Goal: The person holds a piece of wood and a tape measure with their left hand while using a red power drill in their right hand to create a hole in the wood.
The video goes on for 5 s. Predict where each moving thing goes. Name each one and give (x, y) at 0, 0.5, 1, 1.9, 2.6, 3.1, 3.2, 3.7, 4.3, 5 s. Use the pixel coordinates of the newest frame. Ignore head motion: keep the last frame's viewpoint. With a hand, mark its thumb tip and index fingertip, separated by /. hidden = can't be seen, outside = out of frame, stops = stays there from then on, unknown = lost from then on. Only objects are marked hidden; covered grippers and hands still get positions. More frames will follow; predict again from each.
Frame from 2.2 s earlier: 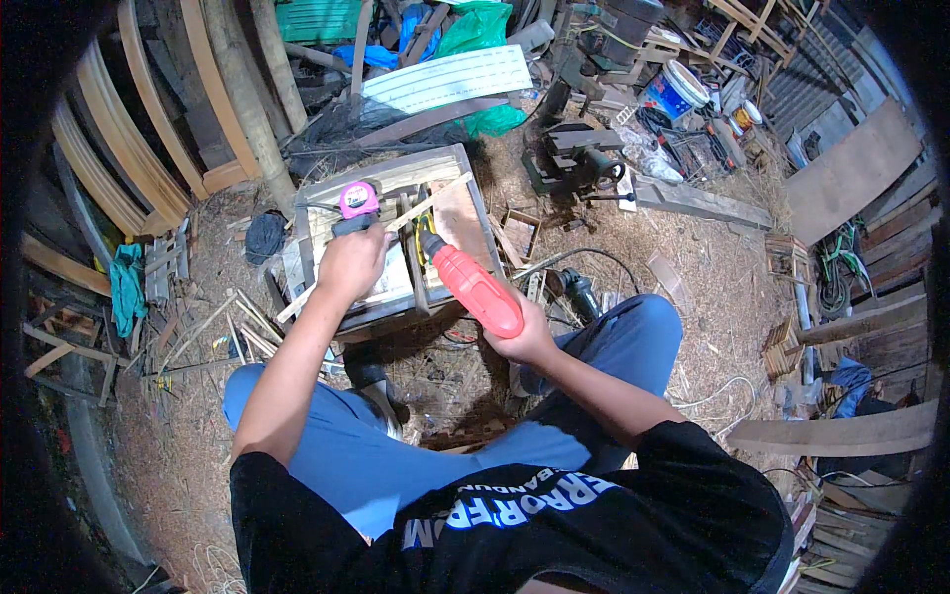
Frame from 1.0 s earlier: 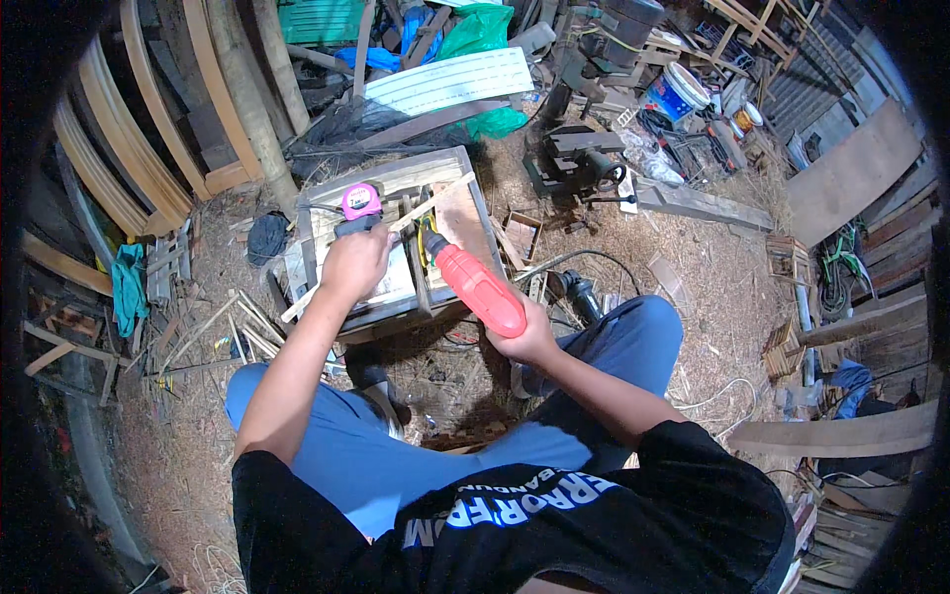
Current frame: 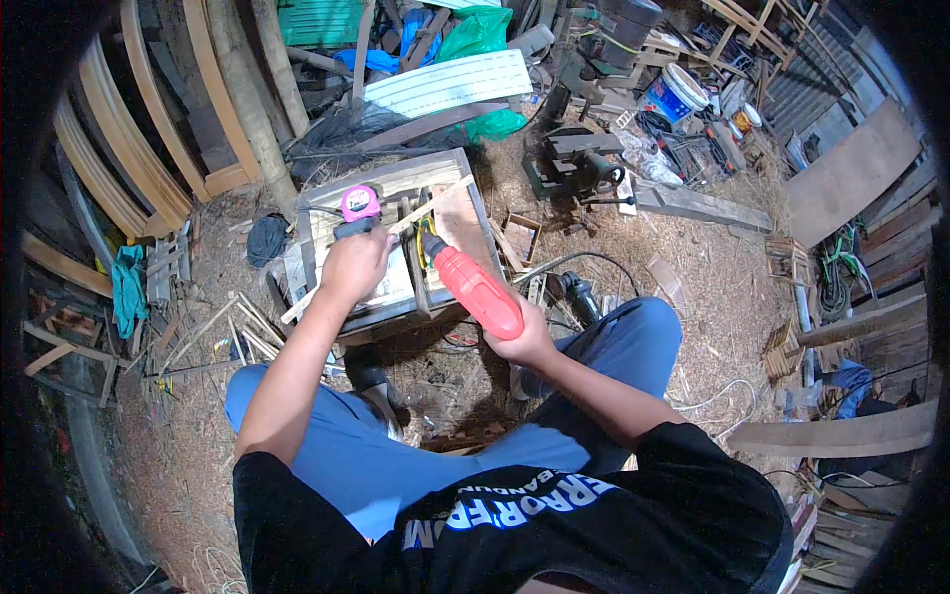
red power drill: (475, 290) (477, 289) (475, 288) (475, 290) (475, 290) (474, 289) (474, 289) (473, 288) (470, 278) (468, 267)
right hand: (486, 325)/(489, 284) (485, 328)/(491, 282) (485, 333)/(490, 283) (483, 332)/(490, 283) (483, 331)/(490, 281) (484, 331)/(491, 282) (484, 331)/(491, 282) (481, 330)/(488, 283) (477, 319)/(484, 273) (469, 309)/(479, 282)

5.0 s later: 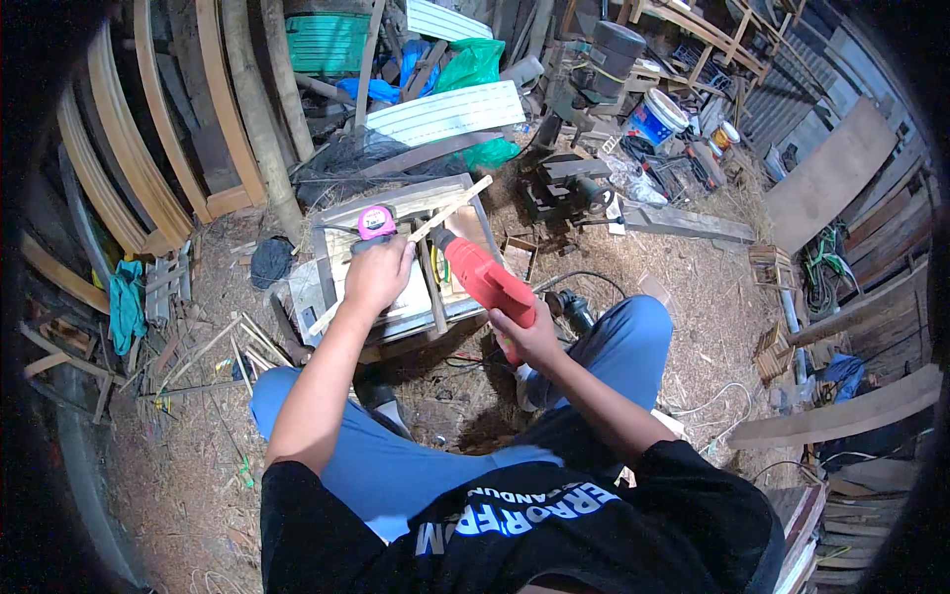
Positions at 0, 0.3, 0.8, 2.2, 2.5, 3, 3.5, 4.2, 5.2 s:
red power drill: (485, 278) (479, 285) (490, 286) (498, 288) (482, 294) (473, 306) stops
thin pale wooden strip: (416, 238) (406, 242) (417, 244) (426, 245) (416, 249) (413, 253) (408, 255) (407, 249) (414, 255)
left hand: (410, 247)/(400, 249) (402, 252)/(392, 256) (411, 255)/(401, 259) (419, 255)/(413, 256) (410, 258)/(400, 258) (407, 260)/(393, 264) stops
right hand: (488, 315)/(494, 292) (486, 311)/(480, 301) (498, 310)/(488, 310) (511, 306)/(492, 306) (480, 335)/(495, 288) (481, 348)/(491, 285) (476, 347)/(485, 289) (482, 337)/(486, 287) (489, 338)/(491, 293)

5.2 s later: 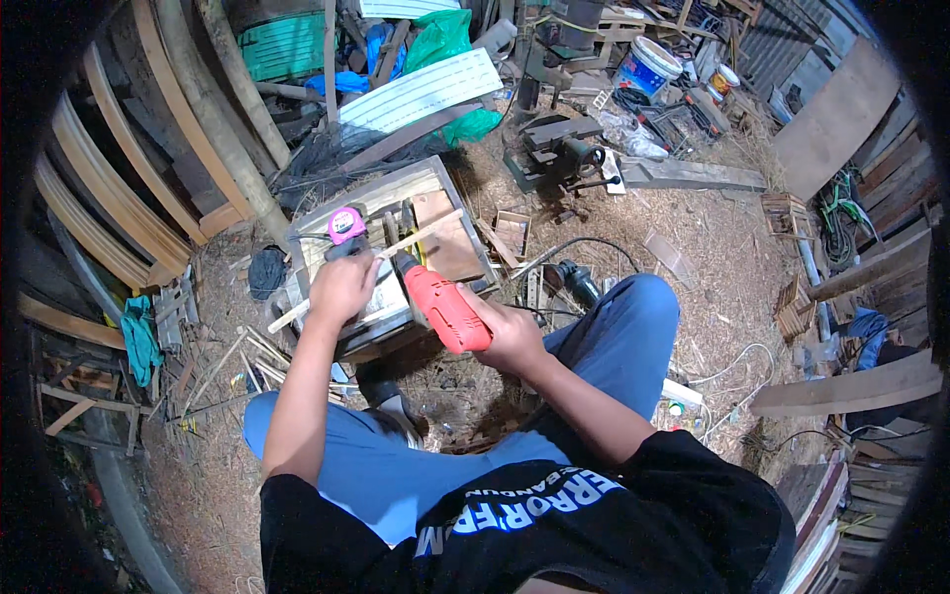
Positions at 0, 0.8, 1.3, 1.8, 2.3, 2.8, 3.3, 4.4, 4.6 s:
red power drill: (445, 306) (451, 305) (445, 300) (445, 308) (452, 298) (462, 287) (478, 272) (494, 262) (485, 267)
thin pale wooden strip: (383, 255) (385, 255) (383, 250) (372, 249) (347, 244) (366, 257) (384, 262) stops
left hand: (376, 261)/(364, 266) (379, 261)/(368, 264) (378, 257)/(367, 264) (364, 258)/(355, 262) (341, 249)/(338, 261) (367, 263)/(356, 266) (379, 271)/(373, 260) (383, 268)/(373, 268) (385, 270)/(372, 273)
right hand: (468, 333)/(462, 287) (471, 332)/(465, 287) (469, 329)/(461, 282) (471, 335)/(458, 290) (469, 334)/(473, 280) (475, 328)/(485, 272) (483, 319)/(483, 289) (496, 312)/(484, 294) (493, 314)/(484, 299)

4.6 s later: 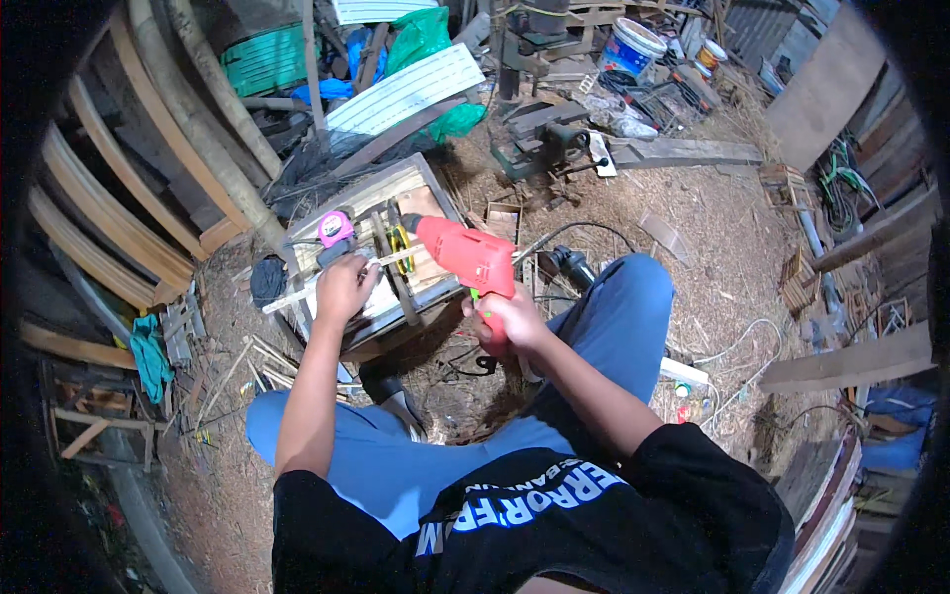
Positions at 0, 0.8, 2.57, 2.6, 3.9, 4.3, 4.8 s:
red power drill: (468, 257) (472, 258) (427, 246) stops
thin pale wooden strip: (378, 263) (377, 274) (392, 277) stops
left hand: (374, 268)/(363, 271) (370, 282)/(364, 274) (362, 240)/(346, 236) stops
right hand: (479, 303)/(469, 288) (478, 303)/(473, 297) (444, 269)/(460, 273) (446, 269)/(459, 271) (445, 268)/(464, 277) stops

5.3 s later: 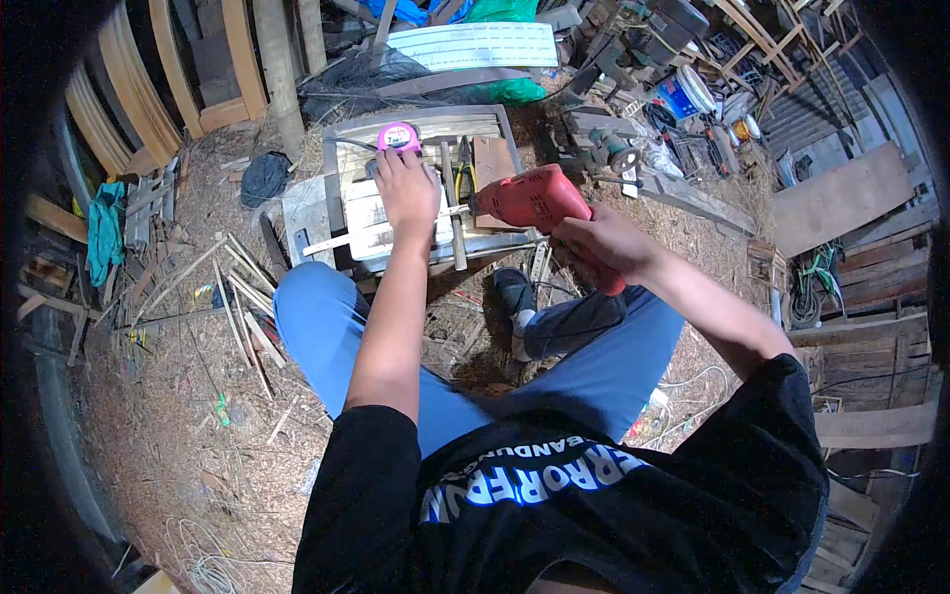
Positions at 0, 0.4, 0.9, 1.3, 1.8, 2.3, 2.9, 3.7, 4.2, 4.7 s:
red power drill: (537, 202) (539, 202) (522, 176) (509, 165) (506, 159) (506, 157) (505, 150) (503, 147) (502, 152) (501, 157)
right hand: (553, 228)/(562, 242) (553, 228)/(564, 243) (536, 207)/(548, 216) (523, 194)/(544, 202) (519, 187)/(543, 194) (527, 190)/(546, 192) (535, 177)/(552, 174) (532, 176)/(547, 175) stops

